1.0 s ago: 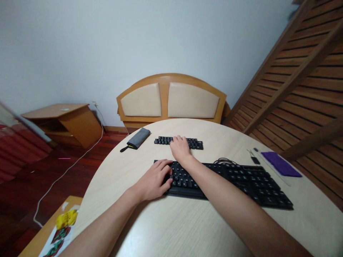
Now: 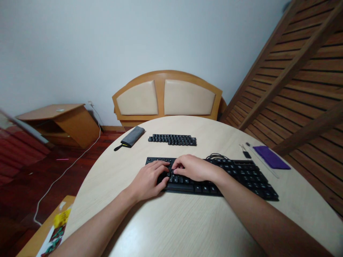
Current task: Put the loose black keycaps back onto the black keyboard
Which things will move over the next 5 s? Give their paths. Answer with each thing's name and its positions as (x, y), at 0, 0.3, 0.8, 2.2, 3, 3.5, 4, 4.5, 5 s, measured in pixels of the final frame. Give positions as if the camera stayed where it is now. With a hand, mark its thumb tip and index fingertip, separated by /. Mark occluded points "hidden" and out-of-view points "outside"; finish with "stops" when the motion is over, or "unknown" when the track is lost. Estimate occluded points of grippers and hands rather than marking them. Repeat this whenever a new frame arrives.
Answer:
black keycap: (169, 143) (169, 143) (169, 143) (169, 143) (168, 146) (181, 167) (178, 173) (178, 174) hidden
left hand: (166, 178)/(168, 174) (167, 178)/(169, 175) (167, 179)/(169, 175) (168, 179)/(171, 175) (168, 179)/(169, 175) (169, 179)/(176, 174) stops
right hand: (174, 171)/(172, 172) (175, 172)/(173, 172) (175, 173)/(174, 172) (174, 167)/(175, 169) (170, 145)/(169, 145) (181, 170)/(180, 169) (180, 174)/(179, 172) stops

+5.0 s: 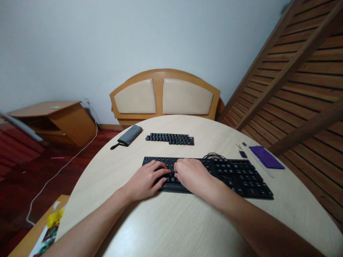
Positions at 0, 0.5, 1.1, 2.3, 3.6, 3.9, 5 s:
black keyboard: (204, 176) (204, 176) (204, 176) (192, 176) stops
black keycap: (170, 143) (170, 143) (170, 143) (170, 143) (170, 156) (169, 171) (171, 175)
left hand: (165, 179)/(172, 173) (165, 179)/(172, 173) (165, 179)/(172, 173) (166, 189)/(167, 166) (170, 158)/(169, 158) (167, 173)/(168, 172) (171, 176)/(171, 176)
right hand: (176, 171)/(177, 172) (177, 172)/(178, 175) (177, 172)/(177, 174) (194, 196)/(190, 157) (195, 195)/(190, 160) (195, 194)/(191, 160) (196, 196)/(190, 164)

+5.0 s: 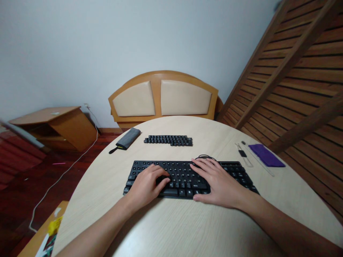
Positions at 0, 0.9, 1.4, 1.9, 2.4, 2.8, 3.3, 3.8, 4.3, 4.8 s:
black keycap: (172, 144) (172, 144) (172, 144) (172, 144) (171, 145) (171, 158) (173, 174) (173, 176) (172, 177) hidden
right hand: (195, 198)/(189, 166) (195, 197)/(189, 166) (196, 197)/(189, 166) (183, 156)/(184, 156) (172, 147)/(172, 145) (172, 159)/(171, 160) (175, 176)/(173, 177) (176, 178)/(175, 177) (175, 177)/(176, 177) (175, 174)/(176, 177)

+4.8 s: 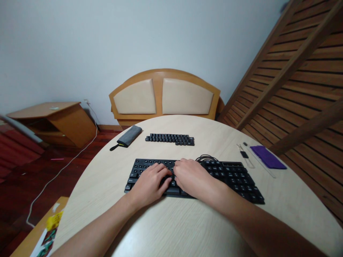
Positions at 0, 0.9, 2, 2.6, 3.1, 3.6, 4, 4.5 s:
black keycap: (177, 143) (177, 143) (177, 143) (179, 155) (181, 173) (178, 176) stops
left hand: (170, 178)/(171, 178) (170, 178)/(170, 178) (170, 178)/(172, 177) (170, 179)/(172, 178) (177, 190)/(180, 175) (173, 188)/(176, 178) stops
right hand: (177, 173)/(177, 176) (178, 174)/(177, 177) (179, 146)/(179, 141) (181, 155)/(179, 155) (184, 175)/(181, 175) (179, 178)/(177, 176) stops

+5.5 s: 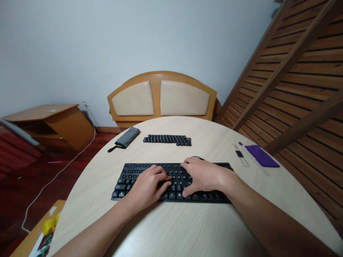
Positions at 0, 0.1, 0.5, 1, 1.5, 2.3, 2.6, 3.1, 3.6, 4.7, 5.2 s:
black keycap: (178, 144) (178, 144) (178, 144) (178, 144) (178, 144) (180, 152) (176, 154) (175, 174) (174, 179) stops
right hand: (184, 196)/(182, 171) (184, 199)/(182, 171) (183, 199)/(182, 171) (183, 198)/(181, 170) (177, 155)/(177, 151) (178, 155)/(178, 156) (177, 156)/(174, 153) (179, 176)/(174, 176) (179, 185)/(174, 181) (177, 180)/(173, 179) (177, 180)/(173, 178)

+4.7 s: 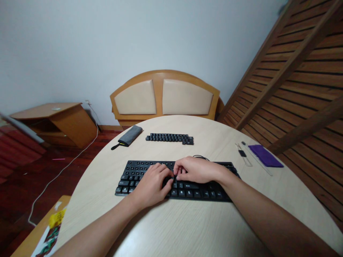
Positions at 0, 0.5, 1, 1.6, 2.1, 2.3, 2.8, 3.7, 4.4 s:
right hand: (179, 178)/(176, 177) (179, 178)/(175, 177) (180, 179)/(176, 177) (181, 179)/(181, 181) (181, 179)/(182, 181) (180, 180)/(181, 181) (180, 180)/(181, 181) (185, 155)/(183, 138) (186, 152)/(181, 149)

